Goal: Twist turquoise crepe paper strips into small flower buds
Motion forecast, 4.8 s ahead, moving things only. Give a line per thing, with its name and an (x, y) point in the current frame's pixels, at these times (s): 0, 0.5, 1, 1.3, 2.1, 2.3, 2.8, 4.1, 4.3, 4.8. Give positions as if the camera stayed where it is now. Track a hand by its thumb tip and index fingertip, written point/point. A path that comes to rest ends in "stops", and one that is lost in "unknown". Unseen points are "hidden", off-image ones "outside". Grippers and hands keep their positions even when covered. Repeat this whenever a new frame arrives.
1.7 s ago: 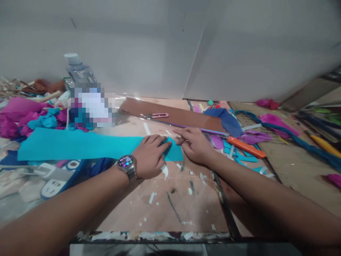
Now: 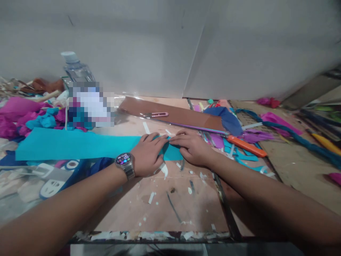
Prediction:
right hand: (181, 147)/(168, 144) (183, 145)/(178, 148) (183, 144)/(177, 146) (184, 142)/(178, 145) (184, 143)/(176, 145) (185, 142)/(178, 145) (187, 141)/(179, 140) (182, 143)/(172, 139) (178, 142)/(170, 143) (176, 142)/(170, 144)

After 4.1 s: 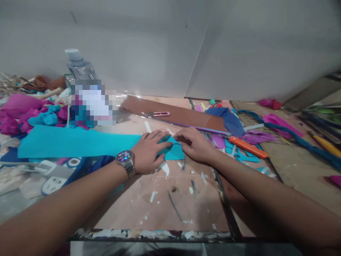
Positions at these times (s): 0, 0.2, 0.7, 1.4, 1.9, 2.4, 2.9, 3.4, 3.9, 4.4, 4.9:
right hand: (183, 143)/(174, 139) (180, 141)/(171, 143) (178, 141)/(172, 143) (176, 147)/(171, 143) (177, 146)/(171, 145) (176, 146)/(171, 145) (177, 148)/(172, 147) (177, 150)/(173, 150) (176, 151)/(171, 150) (177, 147)/(170, 143) (176, 145)/(171, 141)

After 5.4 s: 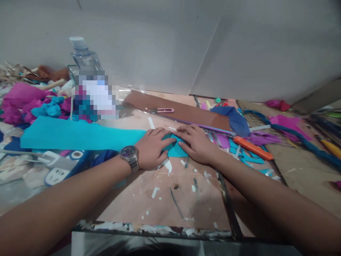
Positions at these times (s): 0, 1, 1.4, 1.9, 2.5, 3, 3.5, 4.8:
right hand: (179, 143)/(171, 132) (190, 136)/(182, 139) (190, 137)/(184, 143) (185, 138)/(179, 137) (187, 139)/(178, 136) (186, 138)/(176, 139) (189, 139)/(175, 139) (188, 141)/(176, 141)

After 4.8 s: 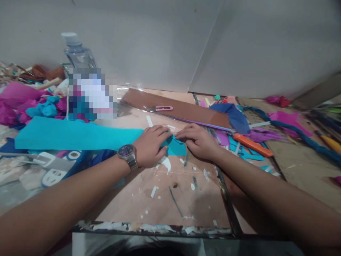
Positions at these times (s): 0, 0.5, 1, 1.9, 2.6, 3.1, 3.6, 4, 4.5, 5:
right hand: (187, 139)/(175, 140) (186, 140)/(174, 142) (186, 140)/(174, 142) (186, 140)/(174, 141) (189, 139)/(187, 147) (189, 140)/(188, 149) (188, 142)/(184, 148) (190, 140)/(187, 147) (188, 141)/(184, 147) (186, 139)/(177, 139)

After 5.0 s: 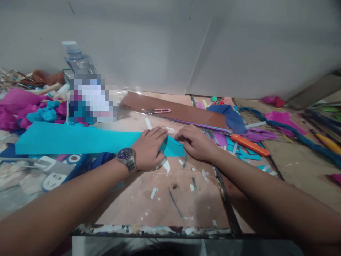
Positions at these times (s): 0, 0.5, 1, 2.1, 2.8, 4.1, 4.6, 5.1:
long turquoise crepe paper strip: (101, 142) (100, 142) (95, 142) (96, 144) (105, 146) (103, 148) stops
left hand: (162, 152)/(170, 134) (162, 152)/(170, 134) (169, 144)/(172, 139) (159, 162)/(160, 163) (163, 181)/(172, 179) (161, 164)/(159, 168) (163, 166)/(164, 170) (164, 165)/(161, 170)
right hand: (184, 141)/(175, 141) (178, 142)/(174, 141) (178, 148)/(171, 142) (166, 168)/(169, 164) (168, 163)/(167, 157) (168, 169)/(162, 166) (169, 167)/(163, 166) (170, 165)/(164, 161)

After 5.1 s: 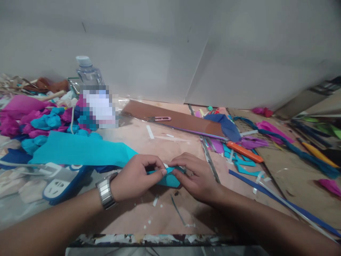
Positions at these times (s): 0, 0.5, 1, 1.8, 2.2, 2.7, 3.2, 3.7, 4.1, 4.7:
right hand: (173, 171)/(167, 167) (171, 173)/(167, 171) (173, 170)/(170, 170) (173, 171)/(170, 172) (173, 172)/(171, 175) (172, 176)/(170, 177) (173, 176)/(170, 176) stops

